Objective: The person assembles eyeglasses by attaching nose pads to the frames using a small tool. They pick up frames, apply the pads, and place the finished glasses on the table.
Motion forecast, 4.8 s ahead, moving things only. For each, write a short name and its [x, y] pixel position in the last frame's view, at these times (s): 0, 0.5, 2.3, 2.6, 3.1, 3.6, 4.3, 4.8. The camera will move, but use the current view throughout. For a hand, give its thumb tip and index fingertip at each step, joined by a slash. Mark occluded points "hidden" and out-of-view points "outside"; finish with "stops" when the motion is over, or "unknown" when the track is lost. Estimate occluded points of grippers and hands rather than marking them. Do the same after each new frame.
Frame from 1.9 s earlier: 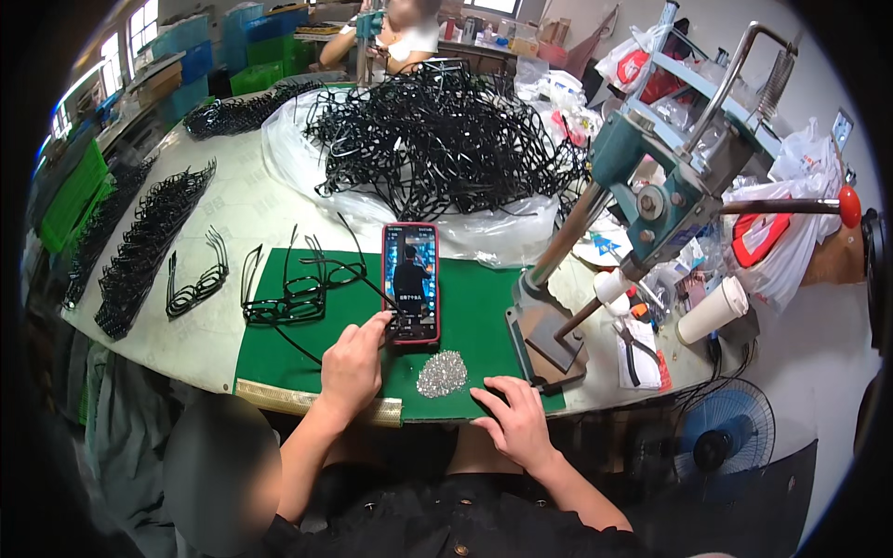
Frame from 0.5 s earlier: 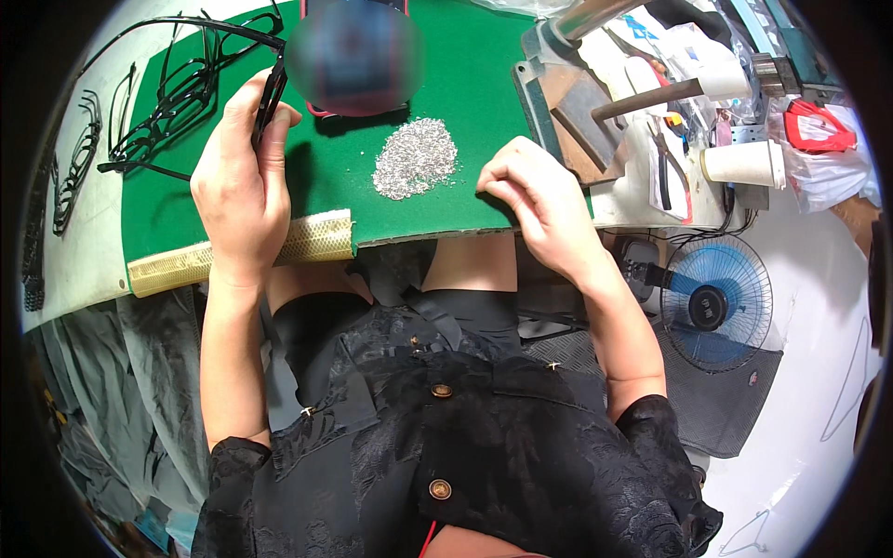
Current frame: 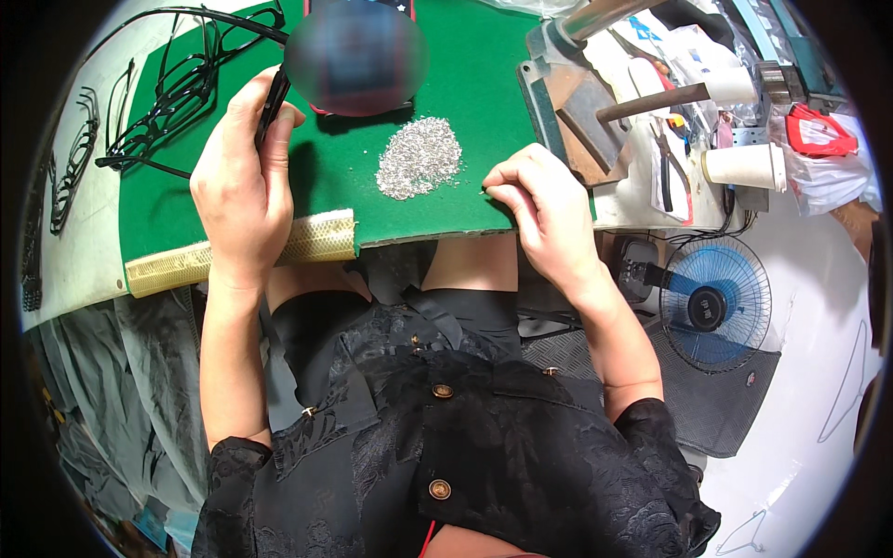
black eyeglass frame: [274, 103] [281, 101] [588, 281] [583, 284] [581, 289] [576, 310] [574, 298] [567, 291]
left hand: [285, 113]/[279, 71] [283, 114]/[278, 74] [595, 324]/[597, 230] [584, 332]/[590, 237] [587, 334]/[592, 249] [607, 340]/[609, 259] [600, 328]/[605, 249] [594, 316]/[599, 231]
right hand: [498, 189]/[501, 183] [491, 188]/[502, 180] [645, 209]/[629, 200] [629, 213]/[628, 205] [642, 224]/[627, 209] [647, 235]/[632, 220] [637, 217]/[632, 205] [627, 199]/[625, 186]

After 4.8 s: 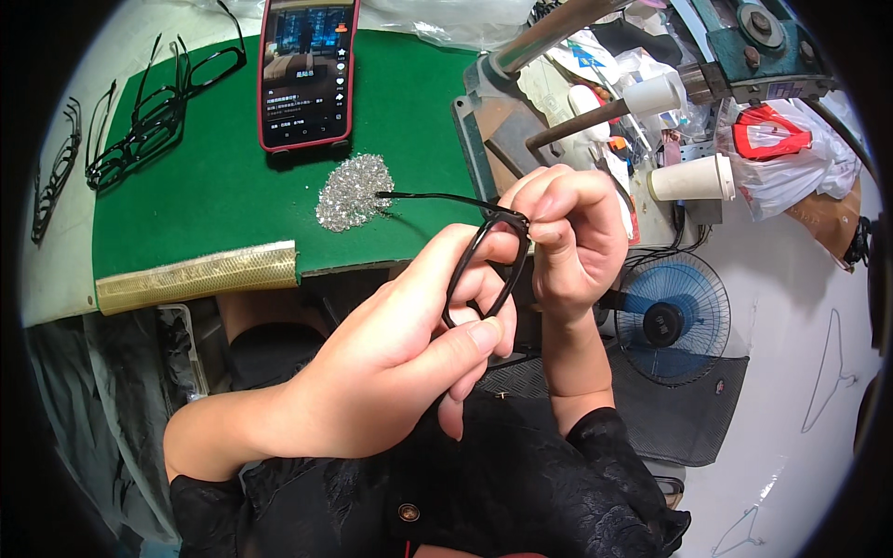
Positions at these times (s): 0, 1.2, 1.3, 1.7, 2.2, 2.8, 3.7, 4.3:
black eyeglass frame: [477, 304] [330, 293] [331, 295] [305, 292] [308, 297] [335, 297] [474, 309] [483, 312]
left hand: [501, 325]/[511, 248] [366, 298]/[372, 201] [367, 301]/[375, 200] [340, 295]/[348, 193] [345, 300]/[350, 196] [375, 305]/[381, 198] [499, 330]/[506, 246] [502, 336]/[511, 259]
right hand: [534, 214]/[534, 203] [428, 150]/[427, 133] [445, 114]/[450, 111] [434, 142]/[426, 122] [442, 205]/[448, 200] [417, 190]/[434, 186] [531, 235]/[531, 223] [515, 239]/[542, 225]

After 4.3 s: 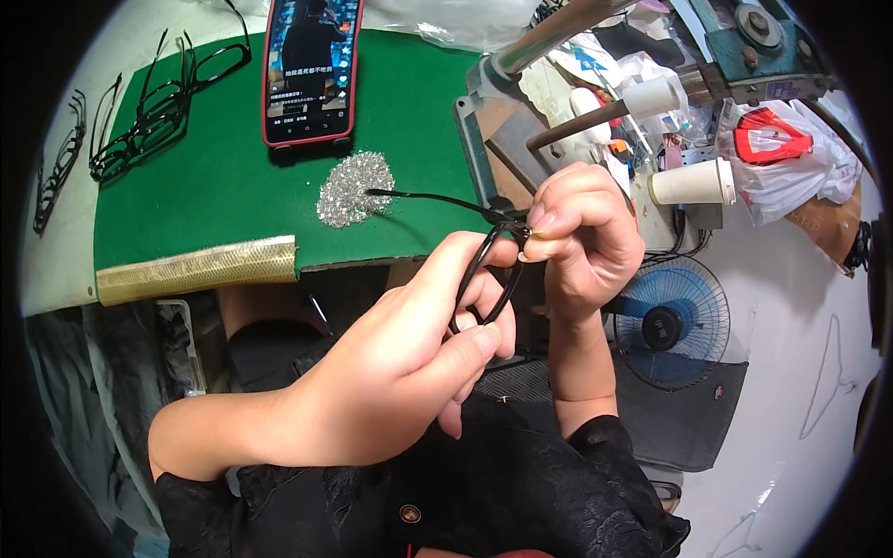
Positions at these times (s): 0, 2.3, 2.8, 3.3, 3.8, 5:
black eyeglass frame: [481, 307] [653, 136] [635, 119] [551, 161] [215, 155] [294, 43]
left hand: [500, 330]/[510, 256] [688, 135]/[668, 125] [651, 134]/[641, 114] [529, 191]/[541, 173] [241, 202]/[239, 57] [311, 261]/[335, 134]
right hand: [514, 235]/[541, 222] [848, 279]/[813, 253] [845, 204]/[841, 170] [604, 130]/[582, 120] [423, 207]/[427, 199] [460, 184]/[462, 190]

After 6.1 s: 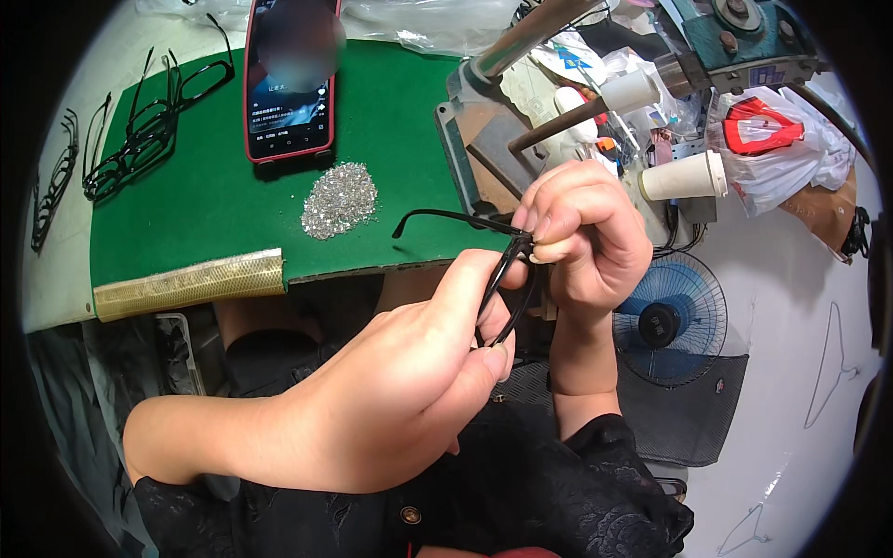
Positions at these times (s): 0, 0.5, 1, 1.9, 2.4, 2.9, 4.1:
black eyeglass frame: [497, 310] [495, 317] [500, 321] [498, 315] [484, 333] [479, 335] [592, 141]
left hand: [498, 353]/[514, 283] [509, 352]/[524, 287] [505, 357]/[522, 294] [499, 352]/[516, 288] [527, 340]/[530, 280] [519, 346]/[524, 281] [639, 114]/[621, 96]
right hand: [539, 239]/[544, 223] [555, 234]/[542, 225] [538, 246]/[544, 230] [529, 240]/[544, 230] [582, 348]/[543, 208] [563, 329]/[533, 197] [647, 223]/[606, 196]

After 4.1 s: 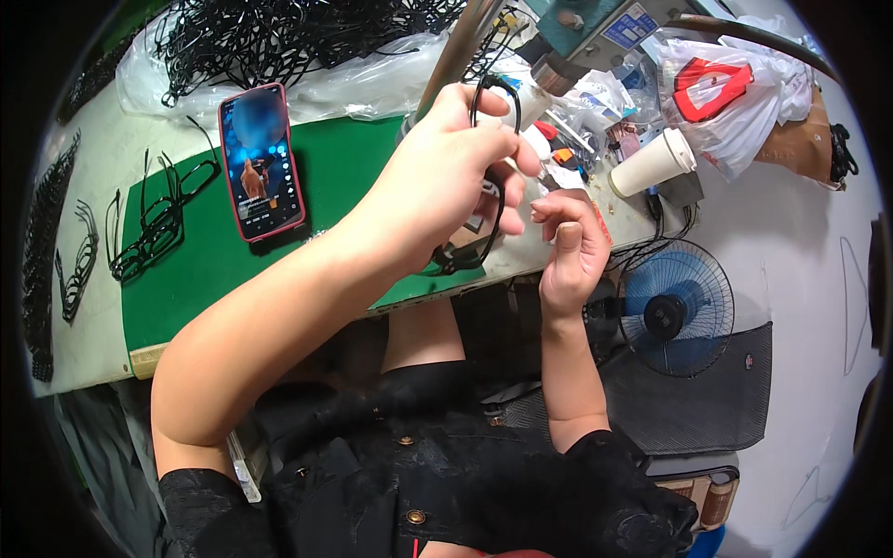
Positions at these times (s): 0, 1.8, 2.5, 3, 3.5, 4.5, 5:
black eyeglass frame: [488, 167] [547, 157] [516, 150] [399, 236] [268, 372] [77, 293] [80, 296]
metal press lever with red knob: [767, 39] [754, 83] [774, 78] hidden hidden hidden hidden
left hand: [516, 129]/[511, 117] [562, 141]/[552, 135] [539, 121]/[526, 110] [410, 253]/[412, 234] [300, 347]/[303, 334] [92, 284]/[68, 257] [121, 251]/[103, 209]
right hand: [572, 223]/[538, 208] [813, 140]/[795, 150] [826, 135]/[803, 108] [417, 214]/[422, 182] [332, 326]/[332, 285] [438, 273]/[436, 278] [449, 272]/[445, 276]

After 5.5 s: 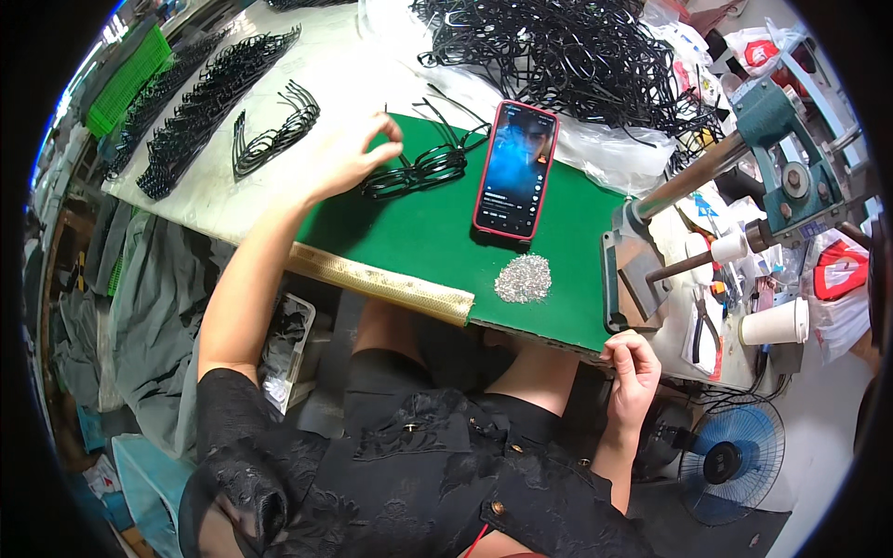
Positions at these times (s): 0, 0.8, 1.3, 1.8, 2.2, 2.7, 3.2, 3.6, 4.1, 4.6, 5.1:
black eyeglass frame: [405, 173] [328, 105] [381, 253] [433, 280] [437, 284] [458, 284] [589, 369] [598, 378] [595, 376] [602, 371] [592, 374]
left hand: [399, 154]/[393, 142] [304, 61]/[340, 55] [403, 245]/[413, 212] [448, 283]/[456, 232] [447, 291]/[460, 243] [465, 293]/[480, 235] [592, 384]/[611, 339] [590, 402]/[610, 348] [602, 393]/[622, 358] [596, 394]/[619, 353] [589, 393]/[615, 356]
right hand: [616, 345]/[608, 347] [568, 320]/[568, 310] [568, 320]/[564, 308] [567, 309]/[569, 304] [557, 308]/[564, 306] [554, 303]/[563, 303] [646, 330]/[636, 324] [640, 333]/[638, 331] [650, 337]/[643, 335] [640, 335]/[641, 334] [640, 340]/[638, 335]

